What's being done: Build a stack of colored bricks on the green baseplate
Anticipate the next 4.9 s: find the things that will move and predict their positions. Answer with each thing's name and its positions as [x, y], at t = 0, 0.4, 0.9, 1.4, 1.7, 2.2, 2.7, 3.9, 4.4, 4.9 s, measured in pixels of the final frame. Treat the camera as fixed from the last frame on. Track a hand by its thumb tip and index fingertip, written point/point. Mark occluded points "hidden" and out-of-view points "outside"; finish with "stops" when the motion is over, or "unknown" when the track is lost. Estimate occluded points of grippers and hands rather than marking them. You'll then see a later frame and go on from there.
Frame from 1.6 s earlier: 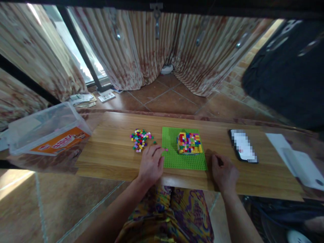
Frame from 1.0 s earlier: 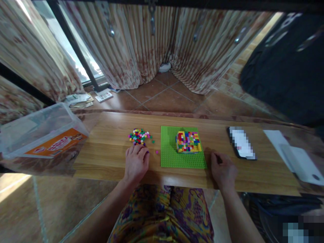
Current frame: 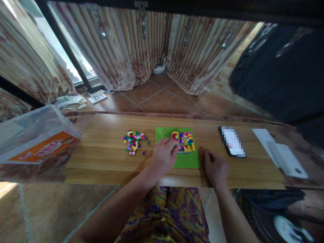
green baseplate with colored brick stack: [177, 147] [177, 147] [177, 147] [177, 147] [177, 147] [177, 147] [177, 147] [177, 147] [175, 153] [174, 154]
left hand: [178, 147]/[179, 149] [184, 144]/[184, 146] [183, 144]/[184, 146] [184, 143]/[185, 145] [183, 143]/[184, 146] [183, 143]/[183, 146] [181, 142]/[182, 145] [176, 156]/[174, 144] [167, 165]/[171, 152] [144, 155]/[146, 156]

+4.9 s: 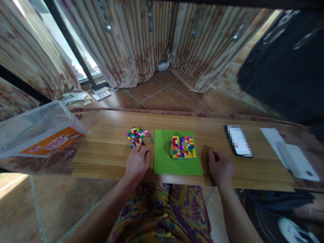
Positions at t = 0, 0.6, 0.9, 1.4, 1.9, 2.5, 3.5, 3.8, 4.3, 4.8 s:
small green brick: [151, 140] [151, 140] [151, 140] [151, 140] [151, 140] [151, 140] [151, 140] [152, 141] [156, 142] [172, 151]
left hand: [147, 152]/[149, 153] [180, 153]/[181, 152] [181, 151]/[181, 149] [178, 152]/[181, 151] [180, 154]/[184, 152] [180, 154]/[183, 151] [148, 148]/[150, 145] [152, 144]/[153, 140] [155, 144]/[157, 143] [172, 152]/[176, 150]

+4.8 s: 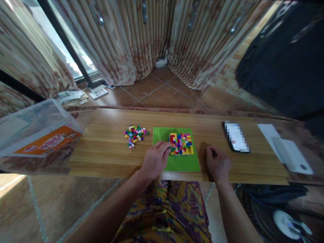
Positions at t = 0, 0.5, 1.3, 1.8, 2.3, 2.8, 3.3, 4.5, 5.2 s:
left hand: [170, 149]/[174, 147] [175, 148]/[176, 148] [175, 148]/[177, 147] [176, 148]/[178, 150] [177, 151]/[179, 148] [176, 152]/[179, 149] [159, 150]/[162, 144] [138, 144]/[140, 144] [156, 146]/[157, 142]

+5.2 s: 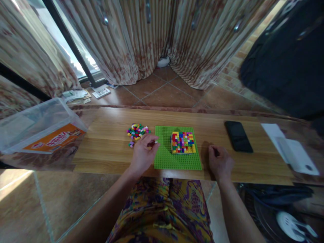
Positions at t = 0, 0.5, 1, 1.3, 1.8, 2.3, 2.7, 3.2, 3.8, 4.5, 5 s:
small white brick: [156, 142] [165, 147] stops
left hand: [158, 144]/[159, 141] [165, 147]/[167, 149] [162, 145]/[167, 146] [163, 146]/[167, 147] [161, 147]/[164, 147] [164, 148]/[164, 147] [164, 147]/[165, 145] [165, 147]/[166, 146] stops

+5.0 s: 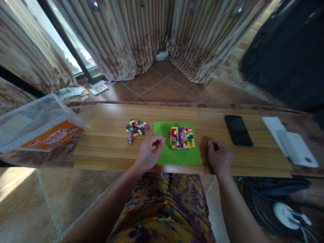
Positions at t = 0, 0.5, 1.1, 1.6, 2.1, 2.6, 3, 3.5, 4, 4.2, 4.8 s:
small white brick: [164, 141] [164, 142] [164, 142] [167, 139] [169, 138] [176, 138] [176, 136] [175, 136] [175, 136] hidden hidden
left hand: [163, 142]/[165, 143] [163, 143]/[166, 144] [163, 143]/[166, 144] [166, 140]/[168, 139] [168, 139]/[171, 139] [176, 137]/[179, 138] [174, 138]/[180, 136] [172, 138]/[176, 134] [172, 139]/[176, 137] [174, 138]/[178, 138] [175, 139]/[178, 139]

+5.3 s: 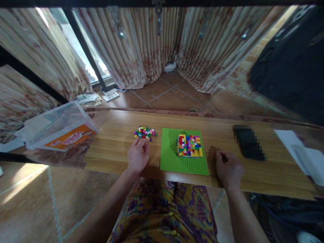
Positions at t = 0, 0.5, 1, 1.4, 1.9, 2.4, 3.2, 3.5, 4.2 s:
small yellow brick: hidden hidden hidden [155, 149] [154, 147] [153, 145] [152, 142] [152, 142] [152, 145]
left hand: [148, 145]/[150, 142] [146, 143]/[147, 140] [146, 142]/[147, 140] [157, 151]/[157, 147] [153, 149]/[157, 146] [151, 145]/[154, 144] [153, 144]/[154, 141] [152, 145]/[155, 145] [149, 146]/[151, 144]

